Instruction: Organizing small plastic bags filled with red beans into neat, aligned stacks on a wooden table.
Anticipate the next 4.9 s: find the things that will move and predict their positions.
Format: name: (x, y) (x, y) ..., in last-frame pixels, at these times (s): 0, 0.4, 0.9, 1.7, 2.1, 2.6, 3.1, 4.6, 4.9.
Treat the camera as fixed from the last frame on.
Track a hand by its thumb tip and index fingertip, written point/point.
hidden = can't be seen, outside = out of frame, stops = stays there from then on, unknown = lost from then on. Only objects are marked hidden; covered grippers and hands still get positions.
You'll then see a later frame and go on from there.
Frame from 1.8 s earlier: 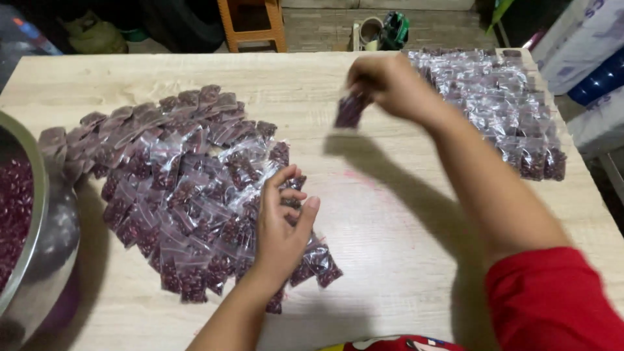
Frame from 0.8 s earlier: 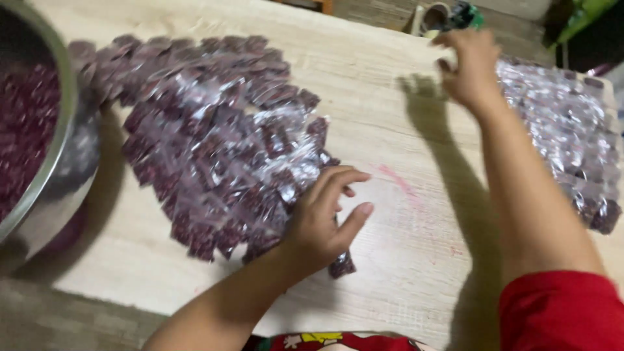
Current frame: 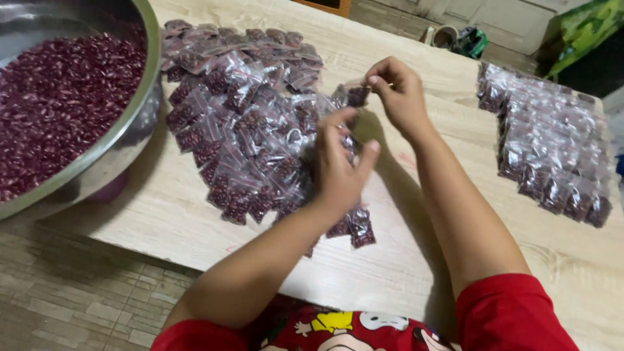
small bag of red beans: (355, 96) (401, 157) (450, 108) (500, 108) (466, 117) (466, 117) hidden hidden hidden
small bag of red beans: hidden hidden hidden hidden (328, 109) (303, 120) (423, 183) (497, 125) (497, 130)
left hand: (373, 146)/(353, 118) (386, 153)/(384, 151) (395, 162)/(377, 127) (414, 187)/(416, 162) (428, 210)/(433, 202) (416, 188)/(417, 173) (416, 185)/(413, 166) (421, 201)/(428, 199) (447, 267)/(443, 260)
right hand: (368, 79)/(367, 77) (384, 125)/(384, 119) (425, 90)/(427, 88) (515, 81)/(506, 68) (323, 98)/(320, 91) (330, 93)/(335, 97) (444, 138)/(437, 140) (526, 118)/(506, 107) (441, 99)/(440, 95)

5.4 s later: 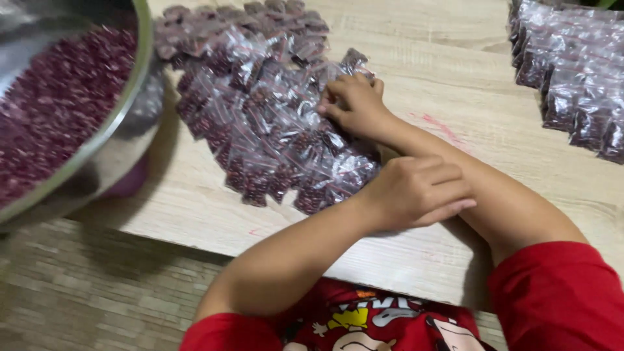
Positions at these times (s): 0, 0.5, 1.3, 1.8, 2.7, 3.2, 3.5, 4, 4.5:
small bag of red beans: (330, 109) (385, 86) (443, 74) (533, 71) (541, 84) (548, 95) (548, 95) hidden hidden
small bag of red beans: hidden hidden hidden hidden hidden (401, 142) (417, 149) (474, 99) (538, 99)
left hand: (471, 203)/(471, 191) (397, 94)/(366, 63) (411, 110)/(397, 75) (400, 109)/(395, 81) (380, 133)/(368, 135) (404, 124)/(392, 125) (415, 129)/(415, 131) (477, 67)/(470, 71) (545, 73)/(536, 81)
right hand: (321, 110)/(326, 106) (395, 54)/(404, 55) (452, 44)/(447, 51) (553, 45)/(562, 40) unknown

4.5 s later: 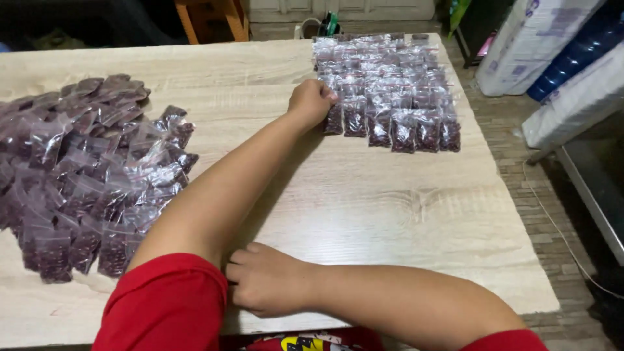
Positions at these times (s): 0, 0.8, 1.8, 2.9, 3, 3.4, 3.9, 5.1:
left hand: (335, 95)/(329, 103) (251, 111)/(248, 91) (120, 252)/(112, 233) (151, 246)/(148, 230) (148, 241)/(143, 223) (251, 70)/(261, 82) (325, 22)/(325, 35) (349, 145)/(354, 130)
right hand: (240, 296)/(247, 295) (231, 281)/(226, 281) (221, 272)/(217, 272) (224, 269)/(219, 267) (223, 270)/(218, 266) (227, 274)/(221, 268) (240, 258)/(253, 268) (224, 278)/(218, 272)

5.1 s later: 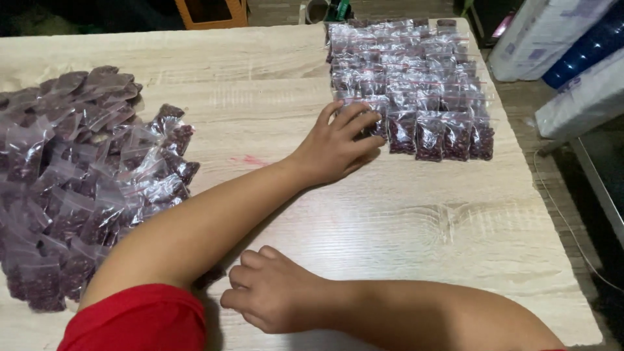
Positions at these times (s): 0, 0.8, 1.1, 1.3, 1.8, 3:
small bag of red beans: (206, 259) (206, 259) (206, 259) (206, 259) (206, 259) (368, 135)
left hand: (372, 154)/(378, 138) (380, 145)/(376, 124) (384, 142)/(378, 121) (385, 140)/(380, 119) (237, 114)/(230, 98) (373, 110)/(371, 113)
right hand: (240, 309)/(233, 302) (239, 314)/(247, 306) (239, 311)/(256, 307) (241, 311)/(257, 306) (239, 309)/(231, 305) (590, 119)/(614, 104)

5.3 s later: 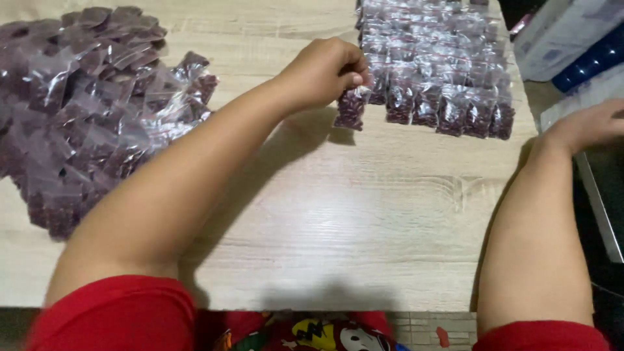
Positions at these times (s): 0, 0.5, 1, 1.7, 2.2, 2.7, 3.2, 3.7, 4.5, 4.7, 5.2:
small bag of red beans: (351, 107) (376, 99) stops
small bag of red beans: hidden hidden hidden hidden (200, 139) (210, 130) (252, 181) (308, 1) outside stops
left hand: (360, 82)/(363, 88) (388, 72)/(385, 76) (360, 97)/(366, 90) (336, 325)/(340, 314) (281, 251)/(295, 247) (258, 194)/(246, 177) (264, 182)/(275, 186) (299, 242)/(313, 232) (301, 239)/(311, 246) (301, 246)/(315, 246) (301, 253)/(318, 252)

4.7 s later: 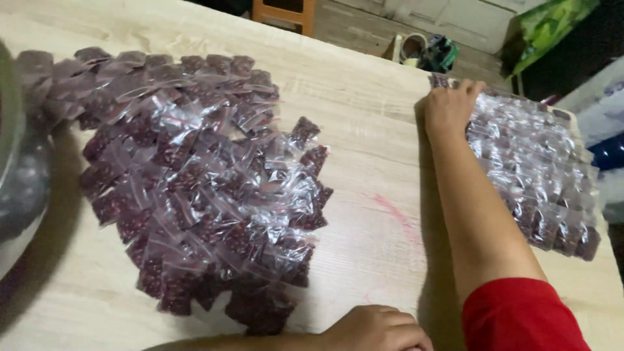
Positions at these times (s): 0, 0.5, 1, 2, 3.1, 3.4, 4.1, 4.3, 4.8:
small bag of red beans: hidden hidden (303, 290) (451, 106) (450, 107) (450, 103) (434, 109) stops
left hand: outside/(428, 350) outside outside outside outside outside outside outside outside
right hand: (440, 100)/(438, 110) (339, 157)/(333, 152) (305, 308)/(315, 299) (465, 86)/(452, 87) (478, 91)/(456, 96) (476, 87)/(457, 87) (351, 151)/(354, 144) (336, 146)/(335, 144) (283, 143)/(279, 136)

